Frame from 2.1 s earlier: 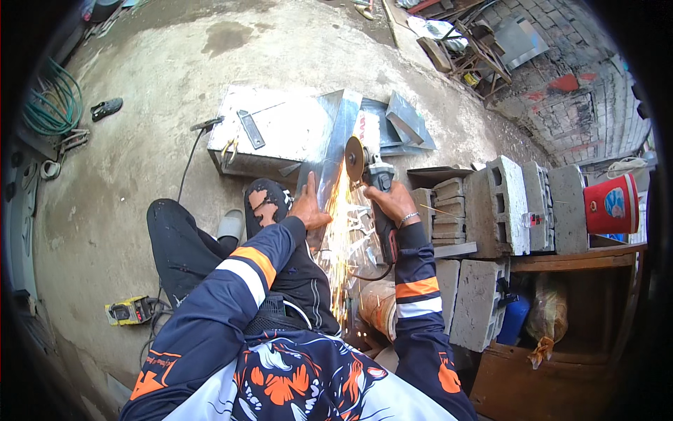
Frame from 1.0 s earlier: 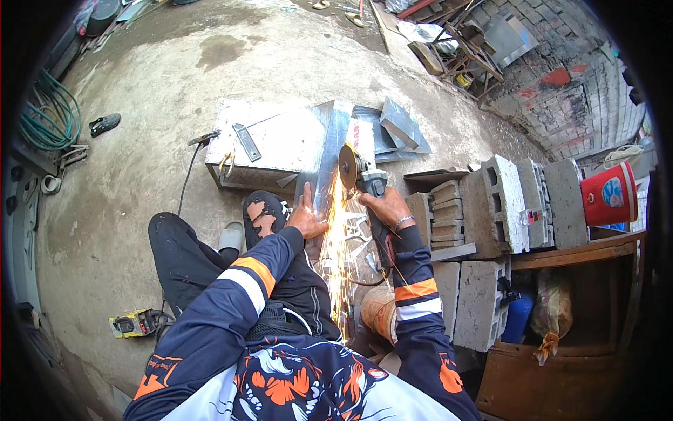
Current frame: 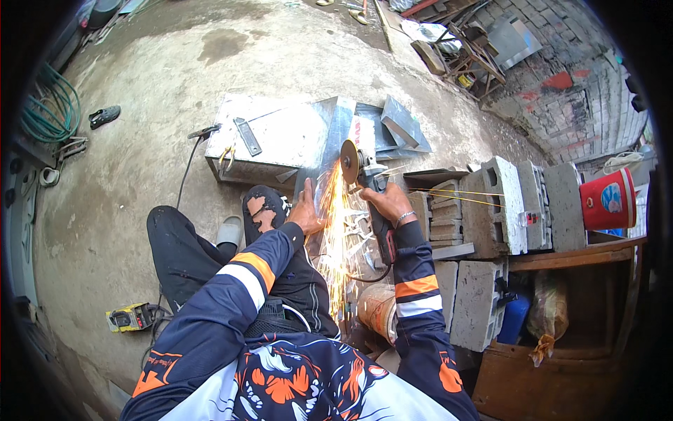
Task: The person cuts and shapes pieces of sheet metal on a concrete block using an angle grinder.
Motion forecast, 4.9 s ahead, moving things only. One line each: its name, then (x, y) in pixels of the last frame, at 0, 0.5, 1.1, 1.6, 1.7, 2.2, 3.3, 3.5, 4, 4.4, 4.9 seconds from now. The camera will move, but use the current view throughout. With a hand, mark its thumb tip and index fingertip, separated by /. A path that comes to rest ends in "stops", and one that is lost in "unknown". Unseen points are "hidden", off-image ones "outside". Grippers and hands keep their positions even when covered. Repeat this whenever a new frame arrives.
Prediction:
angle grinder: (375, 187) (378, 187) (378, 184) (376, 180) (377, 181) (379, 186) (377, 174) (378, 172) (381, 175) (383, 174) (372, 167)
right hand: (362, 193)/(381, 198) (363, 194)/(381, 199) (366, 191)/(383, 200) (364, 188)/(381, 196) (363, 188)/(380, 197) (363, 193)/(381, 200) (364, 181)/(381, 190) (364, 180)/(383, 189) (366, 183)/(386, 190) (365, 187)/(384, 189) (358, 176)/(378, 183)

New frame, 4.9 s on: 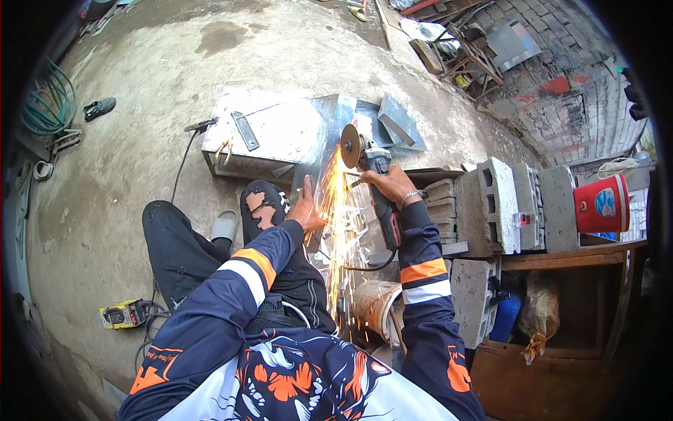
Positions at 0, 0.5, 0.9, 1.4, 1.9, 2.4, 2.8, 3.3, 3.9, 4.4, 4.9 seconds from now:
angle grinder: (377, 168) (382, 167) (386, 166) (379, 164) (380, 158) (388, 170) (382, 188) (360, 185) (360, 196) (358, 195) (383, 193)
left hand: (324, 220)/(307, 175) (333, 219)/(310, 176) (336, 223)/(313, 179) (329, 220)/(308, 178) (333, 223)/(311, 178) (334, 221)/(309, 176) (338, 219)/(308, 176) (324, 214)/(308, 176) (333, 190)/(319, 177) (335, 190)/(318, 159) (334, 187)/(317, 157)
right hand: (363, 176)/(381, 184) (369, 174)/(388, 184) (373, 173)/(392, 184) (368, 175)/(390, 183) (370, 168)/(390, 176) (377, 171)/(382, 179) (380, 183)/(369, 187) (358, 174)/(349, 179) (364, 183)/(355, 188) (365, 181)/(355, 186) (382, 183)/(370, 188)

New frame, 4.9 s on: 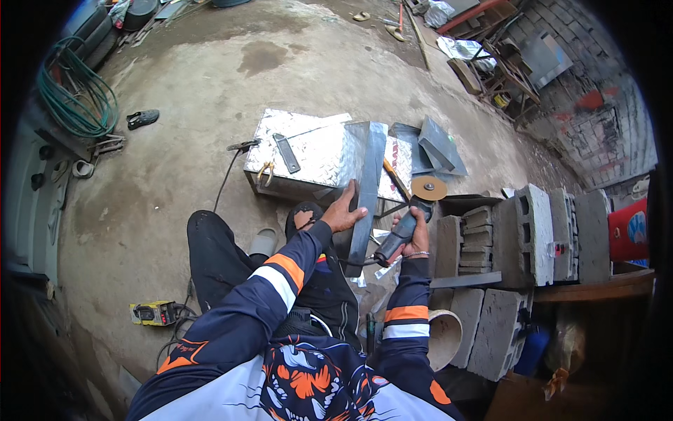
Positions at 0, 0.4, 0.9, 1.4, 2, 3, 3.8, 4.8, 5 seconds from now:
angle grinder: (413, 217) (427, 226) (418, 219) (415, 215) (413, 212) (414, 194) (419, 188) stops
right hand: (413, 207)/(401, 212) (419, 228)/(419, 235) (406, 223)/(410, 230) (405, 220)/(412, 226) (403, 220)/(416, 223) (404, 201)/(418, 205) (407, 195)/(422, 198) stops

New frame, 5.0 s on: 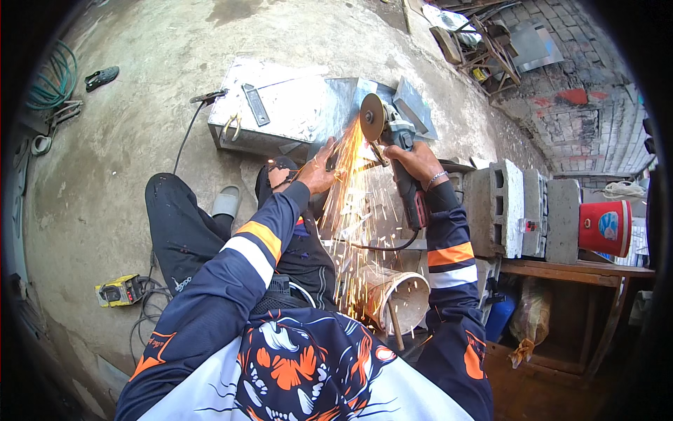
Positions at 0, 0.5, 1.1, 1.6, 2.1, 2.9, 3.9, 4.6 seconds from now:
angle grinder: (402, 145) (400, 143) (400, 139) (403, 137) (404, 138) (404, 130) (397, 121) (403, 121)
right hand: (390, 153)/(403, 157) (388, 151)/(405, 160) (389, 149)/(401, 157) (391, 146)/(405, 153) (391, 148)/(406, 156) (392, 139)/(406, 143) (390, 134)/(403, 141) (391, 128)/(407, 141)

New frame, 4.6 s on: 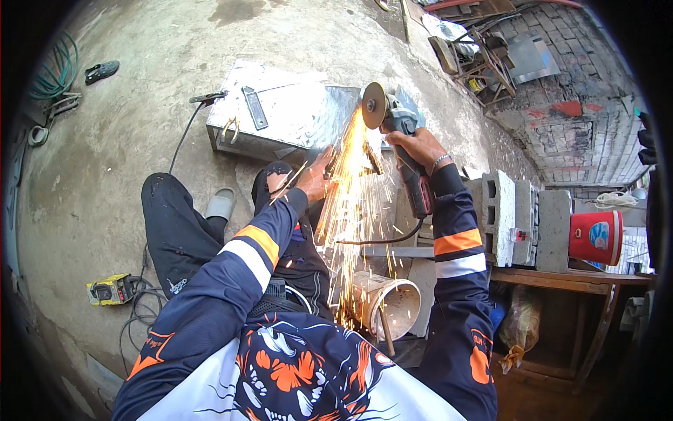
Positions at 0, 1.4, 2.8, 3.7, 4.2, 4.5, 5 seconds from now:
angle grinder: (403, 132) (405, 120) (396, 236) (379, 249) (379, 258) (381, 257) (387, 235)
long folded sheet metal piece: (341, 146) (341, 145) (343, 143) (343, 136) (339, 128) (340, 127) (344, 141)
left hand: (340, 179)/(330, 145) (341, 181)/(332, 146) (341, 157)/(334, 130) (349, 168)/(341, 120) (354, 180)/(338, 135) (350, 170)/(322, 126) (340, 196)/(325, 149)
right hand: (390, 138)/(405, 151) (392, 126)/(405, 138) (392, 234)/(389, 241) (377, 244)/(372, 249) (379, 255)/(374, 260) (379, 252)/(374, 258) (381, 231)/(378, 237)

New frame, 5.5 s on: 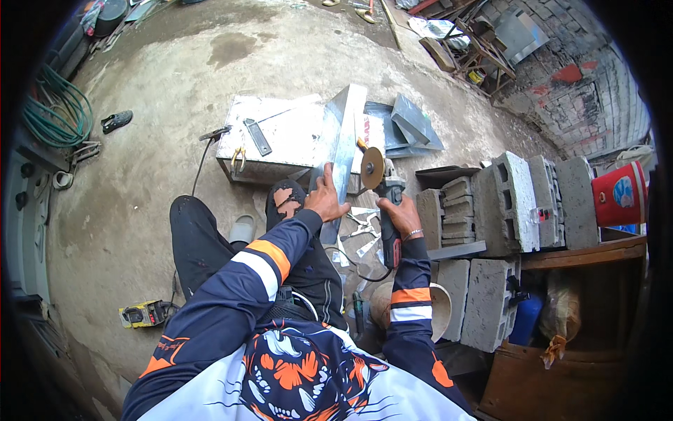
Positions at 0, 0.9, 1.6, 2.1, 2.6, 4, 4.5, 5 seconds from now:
angle grinder: (391, 197) (389, 190) (390, 180) (391, 178) stops
right hand: (382, 202)/(386, 205) (379, 195)/(387, 195) (380, 185)/(387, 187) (380, 183)/(388, 184) stops

